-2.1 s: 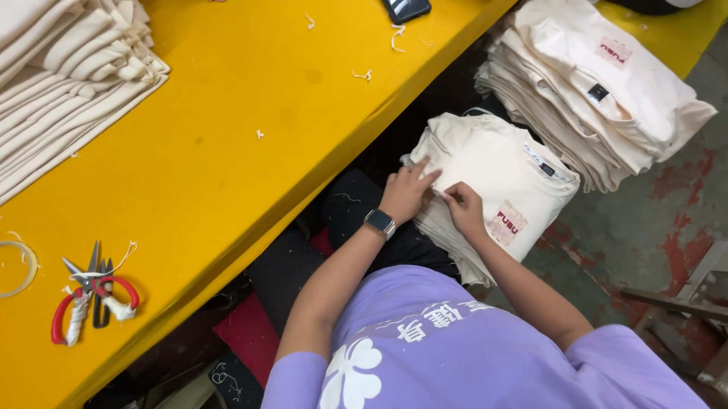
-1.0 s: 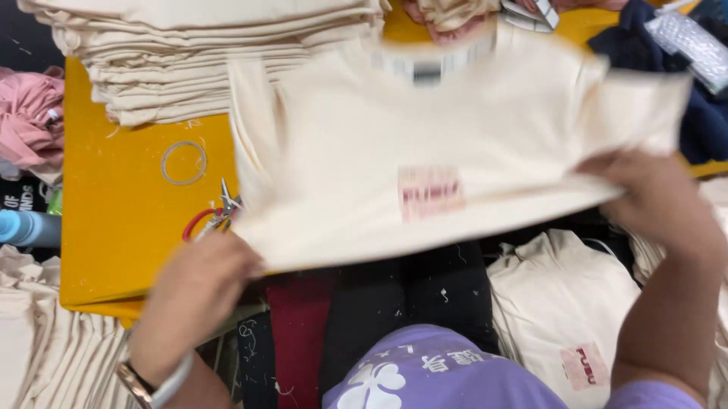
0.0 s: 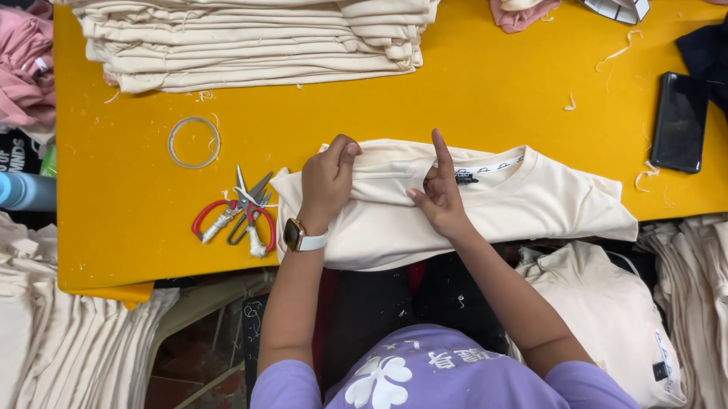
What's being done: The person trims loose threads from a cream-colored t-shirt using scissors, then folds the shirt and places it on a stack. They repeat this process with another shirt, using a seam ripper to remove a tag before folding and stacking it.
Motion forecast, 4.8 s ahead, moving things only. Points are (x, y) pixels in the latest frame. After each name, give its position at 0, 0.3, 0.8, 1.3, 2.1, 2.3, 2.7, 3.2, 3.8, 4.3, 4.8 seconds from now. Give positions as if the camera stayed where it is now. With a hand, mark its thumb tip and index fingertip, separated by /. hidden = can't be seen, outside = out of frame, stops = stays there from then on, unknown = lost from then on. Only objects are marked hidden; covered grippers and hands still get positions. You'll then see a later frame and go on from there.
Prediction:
cream FUBU t-shirt: (438, 207) (436, 208) (439, 206) (441, 210) (413, 180) (413, 181) (412, 180) (417, 177) (418, 178) (407, 174) (412, 184)
red-handled scissors: (241, 206) (241, 206) (241, 206) (241, 206) (241, 206) (241, 206) (231, 202) (278, 161) (375, 136) (187, 151) (189, 160)
left hand: (350, 143)/(359, 152) (336, 142)/(350, 158) (328, 135)/(349, 153) (339, 152)/(344, 156) (335, 121)/(325, 113) (315, 131)/(310, 124) (240, 224)/(217, 214) (274, 192)/(266, 162) (355, 143)/(370, 134) (193, 164)/(178, 156) (331, 144)/(334, 126)
right hand: (416, 191)/(445, 141) (415, 197)/(442, 147) (414, 190)/(431, 142) (582, 205)/(612, 188) (462, 111)/(455, 94) (399, 134)/(395, 130) (413, 113)/(412, 116) (415, 109)/(415, 113) (416, 108)/(416, 112) (482, 72)/(474, 75) (497, 123)/(486, 120)

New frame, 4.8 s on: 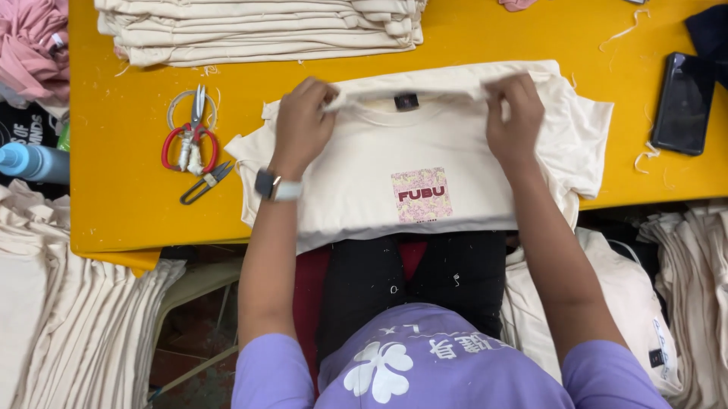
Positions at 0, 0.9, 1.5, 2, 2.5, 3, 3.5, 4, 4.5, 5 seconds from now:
black thread snips: (207, 183) (207, 183) (208, 184) (286, 159) (468, 171) (464, 169) (465, 170) (460, 168) (452, 197) (452, 203)
left hand: (331, 116)/(334, 98) (350, 211)/(353, 202) (211, 195)/(194, 183) (291, 165)/(277, 156) (462, 185)/(460, 165) (460, 182)/(458, 164) (460, 180)/(458, 165) (458, 179)/(454, 163) (465, 206)/(456, 197) (465, 213)/(459, 204)
right hand: (495, 96)/(484, 92) (492, 184)/(490, 184) (507, 169)/(501, 174) (489, 176)/(486, 178) (491, 173)/(489, 179) (489, 172)/(486, 176) (492, 173)/(487, 176) (501, 169)/(496, 174) (473, 194)/(478, 198) (471, 211)/(476, 214)

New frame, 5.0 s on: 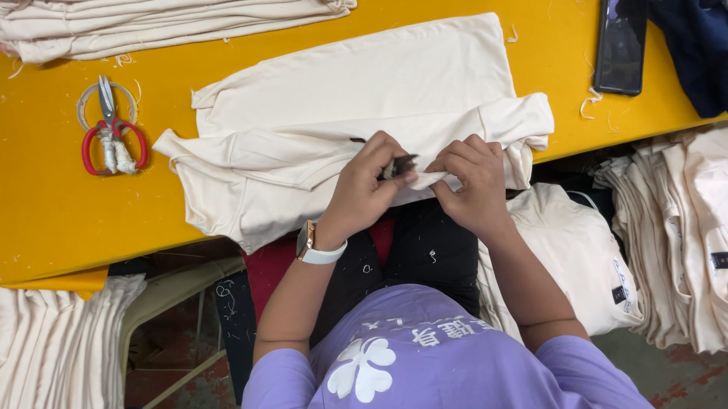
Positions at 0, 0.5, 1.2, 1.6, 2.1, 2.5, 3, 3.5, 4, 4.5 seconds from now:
black thread snips: (399, 166) (406, 181) (418, 185) (421, 198) (407, 184) (419, 186) (420, 186) (406, 179) (401, 174) (399, 170)
left hand: (417, 176)/(410, 168) (414, 188)/(405, 169) (424, 192)/(418, 172) (416, 187)/(426, 187) (415, 192)/(410, 168) (423, 192)/(422, 169) (424, 192)/(420, 170) (423, 203)/(414, 169) (391, 177)/(414, 168) (425, 178)/(420, 165)
right hand: (427, 175)/(431, 177) (435, 175)/(433, 181) (437, 175)/(431, 180) (435, 173)/(433, 180) (443, 173)/(435, 181) (445, 174)/(434, 181) (444, 174)/(434, 182) (443, 173)/(435, 180) (425, 171)/(429, 169) (427, 169)/(432, 174)

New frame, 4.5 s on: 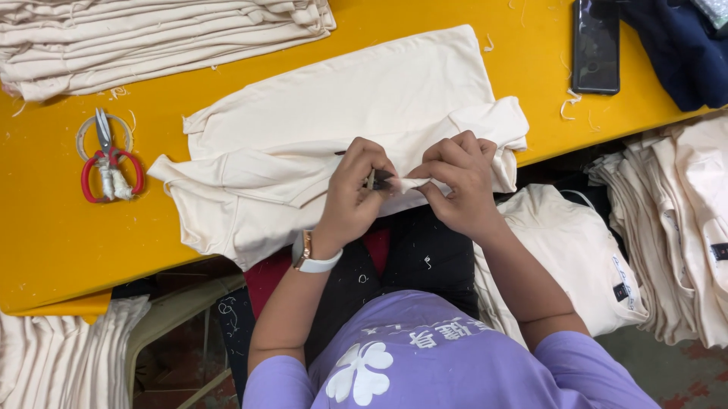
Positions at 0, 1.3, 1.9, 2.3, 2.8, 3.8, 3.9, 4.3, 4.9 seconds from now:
black thread snips: (379, 180) (377, 203) (389, 195) (392, 194) (392, 194) (397, 192) (396, 192) (380, 195) (395, 197)
left hand: (404, 185)/(398, 173) (395, 204)/(379, 189) (396, 201)/(383, 189) (397, 198)/(385, 188) (398, 199)/(386, 185) (401, 200)/(394, 180) (401, 199)/(393, 181) (395, 212)/(382, 186) (400, 205)/(387, 188)

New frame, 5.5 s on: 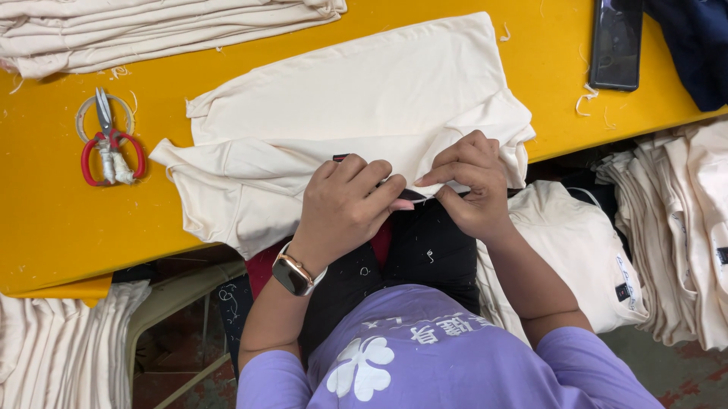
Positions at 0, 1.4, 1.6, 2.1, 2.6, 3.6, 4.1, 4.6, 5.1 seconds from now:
black thread snips: (407, 194) (402, 198) (409, 193) (401, 211) (402, 197) (389, 186) (358, 158) (353, 164) (356, 190)
left hand: (413, 203)/(399, 183) (407, 206)/(397, 185) (411, 198)/(404, 178) (403, 219)/(400, 190) (408, 206)/(402, 178) (403, 200)/(391, 175) (363, 162)/(379, 158) (372, 157)/(374, 153) (355, 173)/(362, 176)
right hand: (421, 182)/(422, 185) (420, 184)/(421, 186) (416, 183)/(419, 185) (421, 183)/(421, 185) (417, 184)/(419, 186) (418, 172)/(419, 172) (429, 152)/(425, 138) (396, 182)/(397, 161) (394, 184)/(399, 182)

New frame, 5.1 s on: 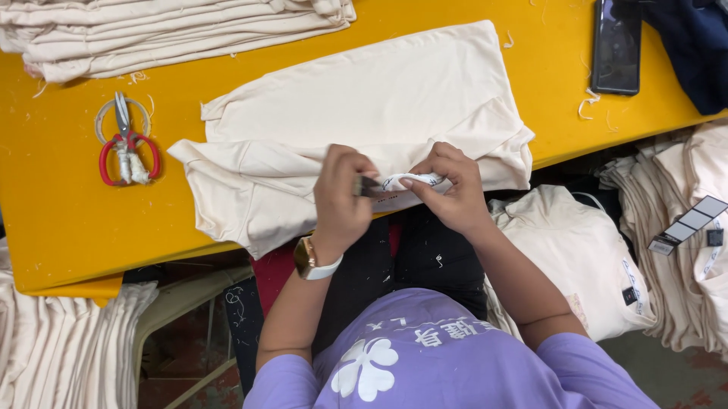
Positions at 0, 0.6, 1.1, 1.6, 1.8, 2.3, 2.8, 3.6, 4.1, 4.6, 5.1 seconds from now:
black thread snips: (366, 185) (359, 177) (381, 177) (383, 177) (370, 171) (360, 178) (276, 173) (265, 173) (263, 168) (285, 175) (371, 206)
left hand: (365, 168)/(372, 171) (356, 169)/(361, 166) (386, 183)/(376, 167) (389, 187)/(378, 167) (384, 190)/(373, 167) (362, 190)/(345, 171) (295, 171)/(282, 160) (286, 167)/(284, 159) (280, 165)/(276, 159) (300, 175)/(285, 170) (395, 188)/(397, 167)
right hand: (403, 181)/(408, 178) (403, 182)/(408, 182) (404, 183)/(408, 183) (404, 184)/(408, 182) (405, 184)/(407, 182) (419, 172)/(422, 166) (473, 137)/(478, 124) (460, 143)/(466, 124) (376, 177)/(373, 170) (383, 132)/(385, 132) (422, 207)/(434, 194)

